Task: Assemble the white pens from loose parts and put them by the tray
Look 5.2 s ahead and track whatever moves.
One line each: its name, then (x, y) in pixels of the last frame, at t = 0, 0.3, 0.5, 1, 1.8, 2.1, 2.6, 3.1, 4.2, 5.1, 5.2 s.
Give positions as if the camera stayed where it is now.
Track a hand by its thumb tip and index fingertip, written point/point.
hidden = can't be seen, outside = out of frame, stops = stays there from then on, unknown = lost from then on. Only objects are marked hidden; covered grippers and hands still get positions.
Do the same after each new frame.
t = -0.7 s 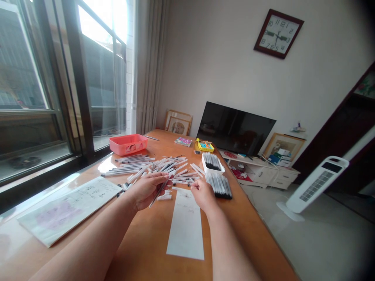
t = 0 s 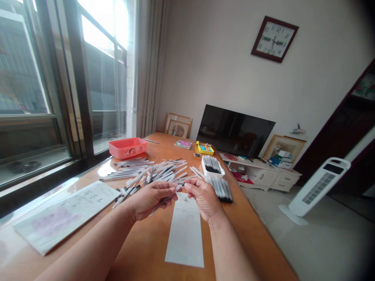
white pen: (164, 201) (165, 199) (165, 200) (165, 200) (174, 191) stops
left hand: (178, 189)/(179, 194) (178, 189)/(179, 194) (178, 190)/(179, 194) (179, 191)/(179, 196) (181, 192)/(179, 200) (180, 190)/(179, 197) (179, 191)/(178, 199) (179, 190)/(176, 201) (180, 190)/(178, 200) (181, 191)/(181, 196) (181, 193)/(181, 196)
right hand: (186, 185)/(184, 184) (185, 186)/(183, 185) (184, 186)/(182, 185) (182, 187)/(181, 187) (180, 187)/(183, 194) (184, 184)/(182, 188) stops

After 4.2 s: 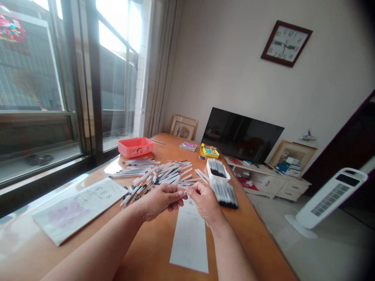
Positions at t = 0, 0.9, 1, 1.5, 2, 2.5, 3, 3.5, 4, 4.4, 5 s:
white pen: (182, 193) (183, 193) (183, 193) (164, 192) (161, 189) (162, 188) (164, 186) (166, 182) (168, 183) stops
left hand: (188, 192)/(185, 202) (189, 193)/(188, 198) (189, 195)/(188, 198) (175, 177)/(173, 176) (168, 175)/(168, 166) (167, 174)/(167, 167) (165, 171)/(162, 165) (162, 168)/(155, 163) (164, 168)/(157, 164) (165, 168)/(158, 164) (167, 169)/(159, 164)
right hand: (189, 186)/(189, 194) (189, 185)/(189, 192) (189, 185)/(189, 192) (202, 185)/(199, 185) (201, 197)/(196, 184) (203, 200)/(197, 196) (192, 197)/(192, 196) (176, 199)/(177, 197) (175, 198)/(176, 197) (176, 197)/(176, 197) (176, 192)/(176, 195)

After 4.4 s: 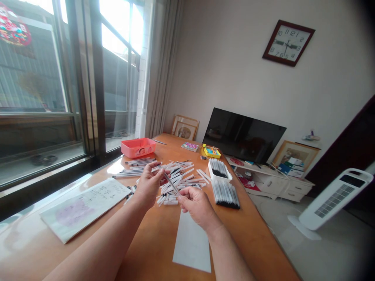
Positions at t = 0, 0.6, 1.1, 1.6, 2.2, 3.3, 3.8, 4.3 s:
white pen: (171, 183) (172, 184) (173, 183) (173, 182) (174, 179) (195, 181) (229, 186) (225, 190)
left hand: (168, 168)/(161, 164) (169, 169)/(161, 164) (169, 170)/(160, 165) (169, 169)/(160, 165) (177, 173)/(174, 173) (183, 184)/(187, 175) (179, 179)/(179, 177) (177, 179)/(178, 179)
right hand: (178, 197)/(178, 196) (179, 192)/(179, 195) (180, 191)/(178, 194) (180, 190)/(179, 192) (181, 191)/(180, 192) (203, 180)/(201, 182) (235, 189)/(236, 192) (229, 194)/(230, 195)

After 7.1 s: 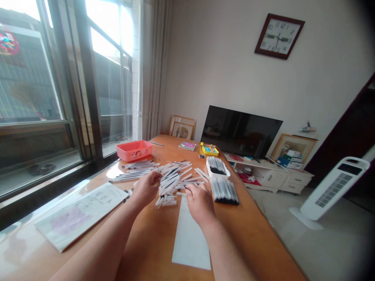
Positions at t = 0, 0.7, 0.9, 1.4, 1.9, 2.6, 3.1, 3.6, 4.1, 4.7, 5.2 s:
white pen: hidden hidden hidden hidden (186, 186) (187, 186) (186, 185) (173, 175) (171, 176) (177, 179) (190, 189)
left hand: (161, 178)/(163, 179) (165, 192)/(170, 189) (164, 193)/(168, 190) (164, 189)/(167, 191) (176, 190)/(178, 192) (179, 191)/(180, 194) (178, 191)/(179, 191) (174, 183)/(172, 186) (174, 182)/(171, 185) (177, 187)/(175, 188) (184, 200)/(183, 200)
right hand: (188, 191)/(185, 189) (193, 189)/(189, 187) (193, 189)/(189, 186) (196, 185)/(195, 184) (211, 176)/(211, 178) (200, 179)/(196, 181) (201, 184)/(198, 182) (193, 200)/(191, 198) (198, 197)/(194, 195) (196, 193)/(195, 195) (204, 177)/(203, 178)

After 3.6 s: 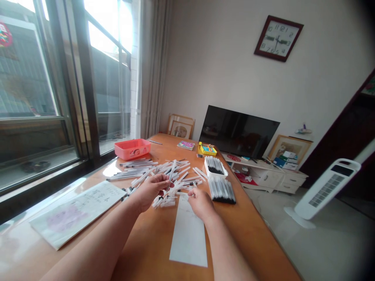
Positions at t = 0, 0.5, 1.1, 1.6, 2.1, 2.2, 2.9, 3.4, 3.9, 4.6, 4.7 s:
white pen: (172, 174) (170, 175) (176, 178) (188, 188) stops
left hand: (173, 182)/(170, 184) (172, 181)/(169, 184) (175, 186)/(173, 187) (182, 199)/(181, 198) (182, 199)/(180, 199) stops
right hand: (191, 199)/(189, 197) (196, 196)/(192, 194) (193, 192)/(193, 193) (202, 176)/(201, 177) (199, 179)/(198, 180) (199, 179)/(198, 180) (199, 181)/(198, 183) (197, 178)/(199, 186) (201, 176)/(197, 183) (199, 176)/(198, 186) (202, 175)/(196, 181)

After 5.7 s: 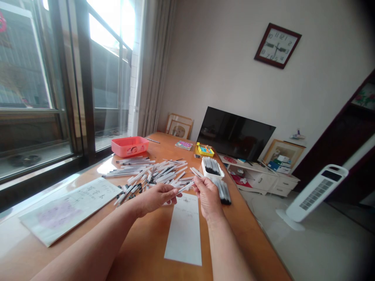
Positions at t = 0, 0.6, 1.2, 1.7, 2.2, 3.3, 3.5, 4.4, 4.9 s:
white pen: (185, 188) (184, 187) (181, 185) (162, 177) (165, 179) (167, 180) (168, 180) (169, 180) (167, 172)
left hand: (181, 191)/(178, 202) (180, 189)/(177, 200) (180, 191)/(175, 194) (168, 174)/(161, 178) (163, 169)/(158, 174) (169, 173)/(163, 178) (169, 173)/(163, 178) (170, 173)/(165, 178) (174, 176)/(173, 174)
right hand: (196, 177)/(195, 183) (193, 177)/(191, 182) (193, 177)/(189, 183) (185, 198)/(185, 199) (177, 189)/(177, 193) (175, 186)/(175, 188) (174, 185)/(175, 187) (175, 184)/(175, 187) (183, 183)/(180, 185)

